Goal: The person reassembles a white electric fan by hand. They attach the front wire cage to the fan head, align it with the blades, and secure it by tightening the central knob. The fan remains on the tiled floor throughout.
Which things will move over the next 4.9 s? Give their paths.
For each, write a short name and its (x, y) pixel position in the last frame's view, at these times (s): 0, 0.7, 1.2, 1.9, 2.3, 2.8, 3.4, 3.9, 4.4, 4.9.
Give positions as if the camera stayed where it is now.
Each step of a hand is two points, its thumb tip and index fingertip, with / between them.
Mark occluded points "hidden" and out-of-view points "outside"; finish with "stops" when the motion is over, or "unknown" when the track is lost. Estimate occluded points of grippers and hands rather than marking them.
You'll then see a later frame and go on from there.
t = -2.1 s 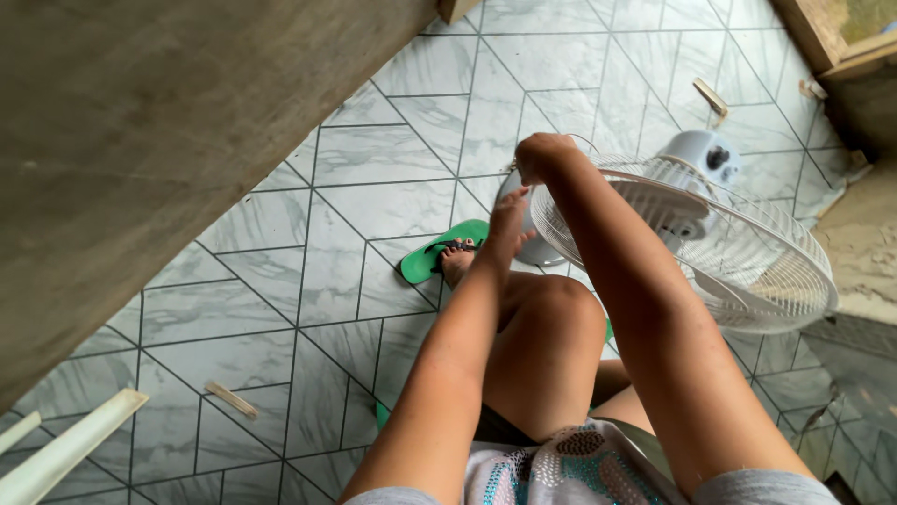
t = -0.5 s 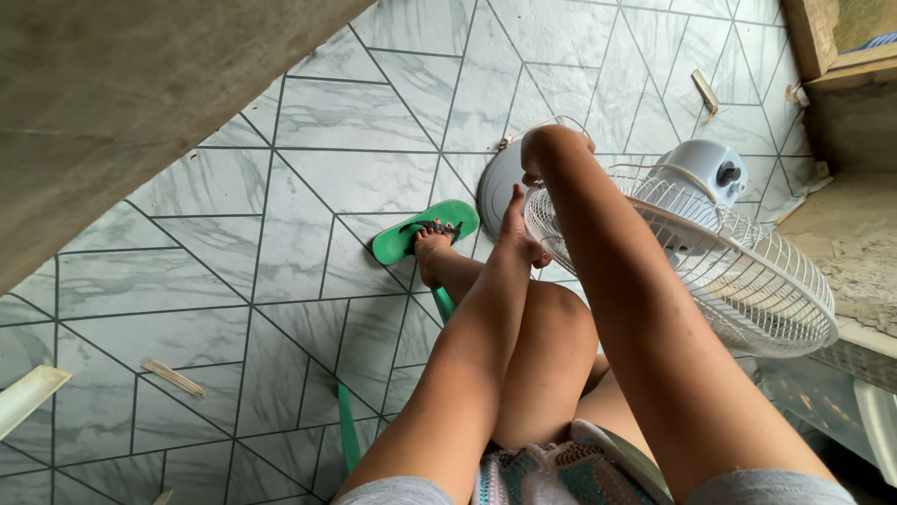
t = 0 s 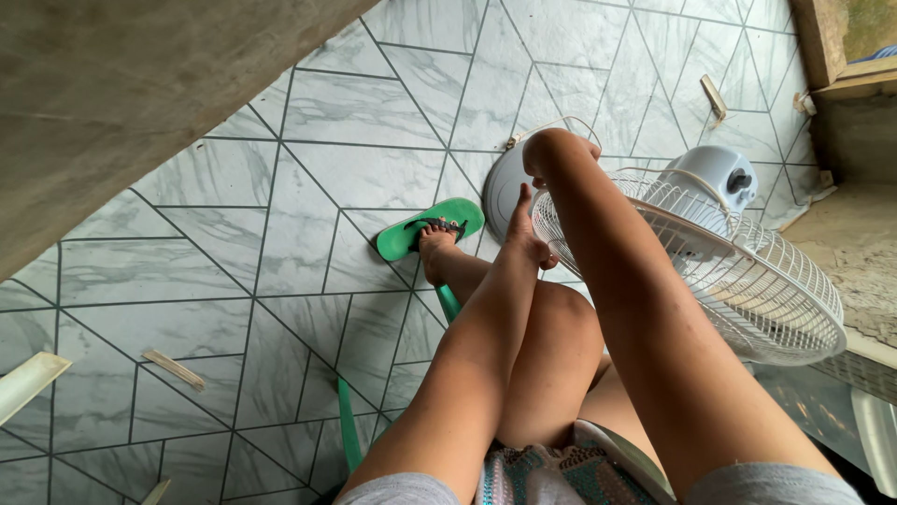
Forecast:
white electric fan: (690, 245) (685, 256) (673, 239) (659, 276) (653, 283) (662, 277) (666, 284) (651, 270) stops
white power cord: (577, 122) (578, 132) (588, 135) (697, 235) (660, 234) (663, 232) (743, 271) (756, 272) (641, 247) (663, 238)
left hand: (523, 180)/(555, 205) (515, 183)/(557, 209) (534, 184)/(548, 190) (684, 233)/(680, 216) (647, 221)/(636, 206) (642, 213)/(625, 208) (721, 289)/(714, 248) (750, 247)/(752, 228) (655, 223)/(658, 214) (640, 246)/(665, 218)
right hand: (542, 181)/(549, 175) (543, 177)/(549, 170) (483, 186)/(499, 157) (800, 393)/(840, 390) (704, 275)/(714, 255) (712, 253)/(706, 251) (797, 375)/(845, 356) (809, 337)/(790, 322) (636, 280)/(643, 271) (673, 265)/(665, 250)

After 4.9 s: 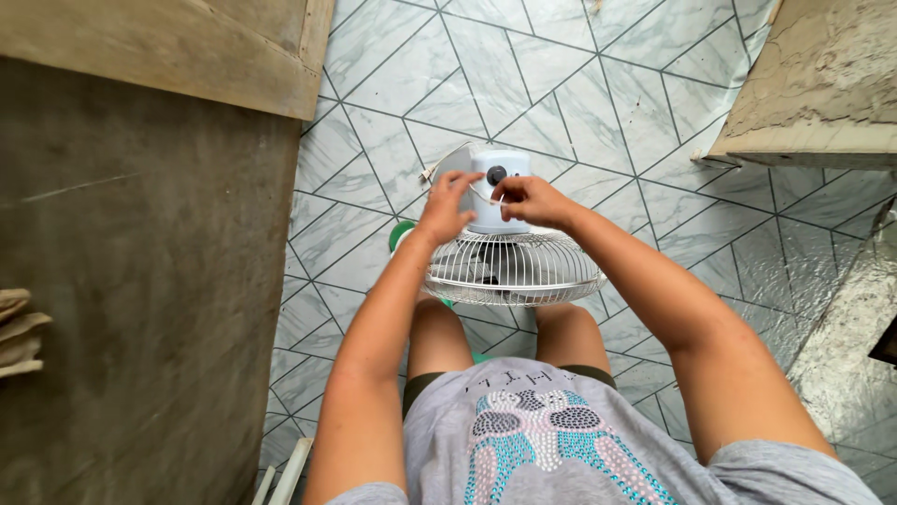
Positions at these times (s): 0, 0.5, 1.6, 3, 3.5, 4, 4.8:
white power cord: (486, 198) (527, 192) (632, 167) (557, 204) (541, 236) (531, 246) (527, 250)
left hand: (474, 217)/(478, 180) (479, 206)/(476, 198) (597, 193)/(595, 184) (497, 210)/(500, 209) (484, 243)/(472, 238) (487, 250)/(484, 238) (485, 243)/(481, 239)
right hand: (506, 215)/(496, 204) (572, 207)/(574, 202) (643, 168)/(665, 167) (610, 202)/(617, 202) (593, 231)/(599, 227) (569, 231)/(572, 226) (525, 173)/(526, 176)

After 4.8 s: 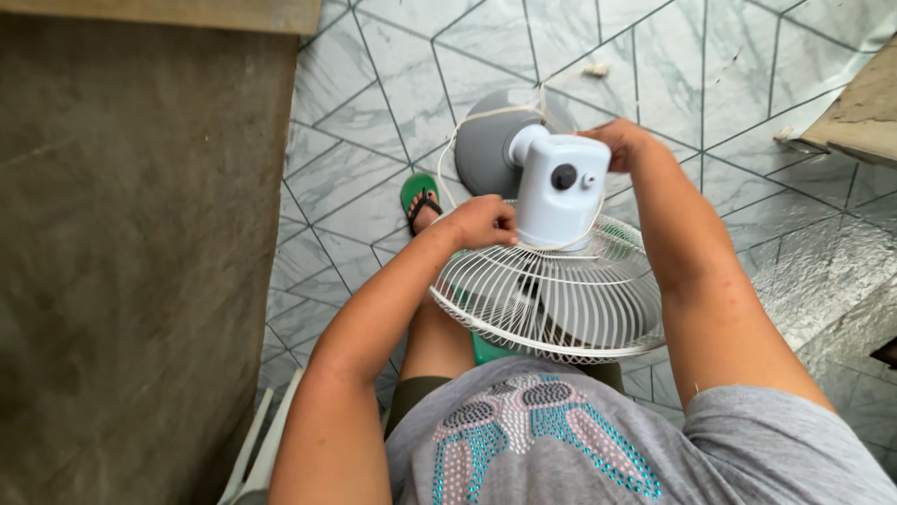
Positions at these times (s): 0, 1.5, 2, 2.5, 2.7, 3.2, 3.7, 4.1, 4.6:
white electric fan: (551, 245) (547, 227) (547, 227) (547, 227) (547, 227) (547, 227) (547, 227) (547, 221) (553, 226)
white power cord: (561, 248) (500, 133) (507, 261) (495, 206) (462, 187) (478, 193) (555, 261) (566, 218) (564, 216)
left hand: (514, 243)/(509, 235) (577, 289)/(583, 256) (514, 291)/(502, 258) (465, 237)/(460, 238) (413, 212)/(422, 223) (425, 205)/(438, 211) (514, 255)/(501, 263) (516, 222)/(503, 217) (517, 216)/(506, 206)
right hand: (573, 139)/(572, 141) (478, 213)/(477, 202) (522, 248)/(518, 243) (522, 283)/(502, 257) (475, 306)/(464, 268) (438, 323)/(447, 261) (622, 289)/(614, 275) (623, 214)/(622, 210) (614, 204)/(595, 186)

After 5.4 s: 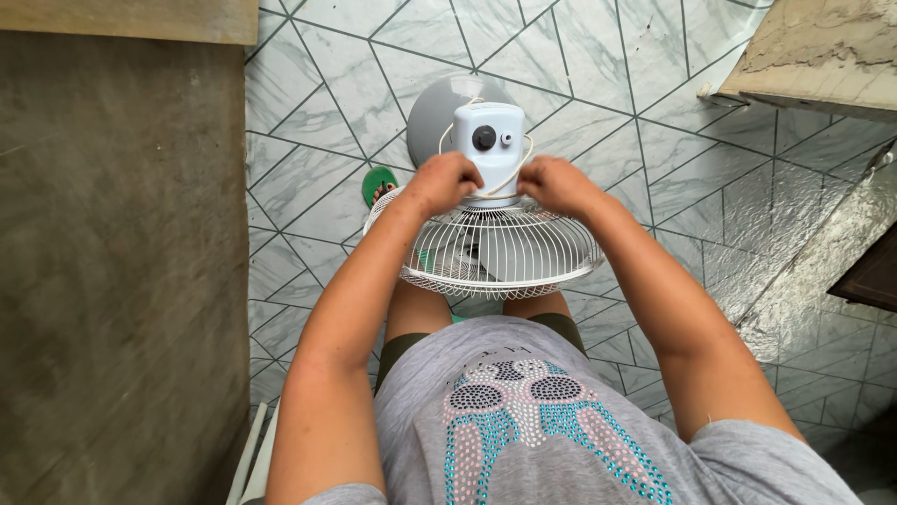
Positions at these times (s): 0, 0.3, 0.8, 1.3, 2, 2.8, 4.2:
white electric fan: (488, 203) (485, 208) (471, 208) (402, 206) (266, 177) (264, 156) outside
white power cord: (505, 184) (518, 179) (504, 160) (337, 189) (287, 162) (231, 134) hidden
left hand: (473, 189)/(476, 182) (498, 214)/(497, 198) (472, 213)/(471, 209) (401, 213)/(405, 209) (250, 196)/(255, 189) (231, 160)/(242, 159) outside
right hand: (522, 190)/(518, 184) (513, 212)/(511, 209) (502, 210)/(496, 210) (414, 199)/(422, 195) (255, 166)/(269, 164) (345, 146)/(340, 130) unknown

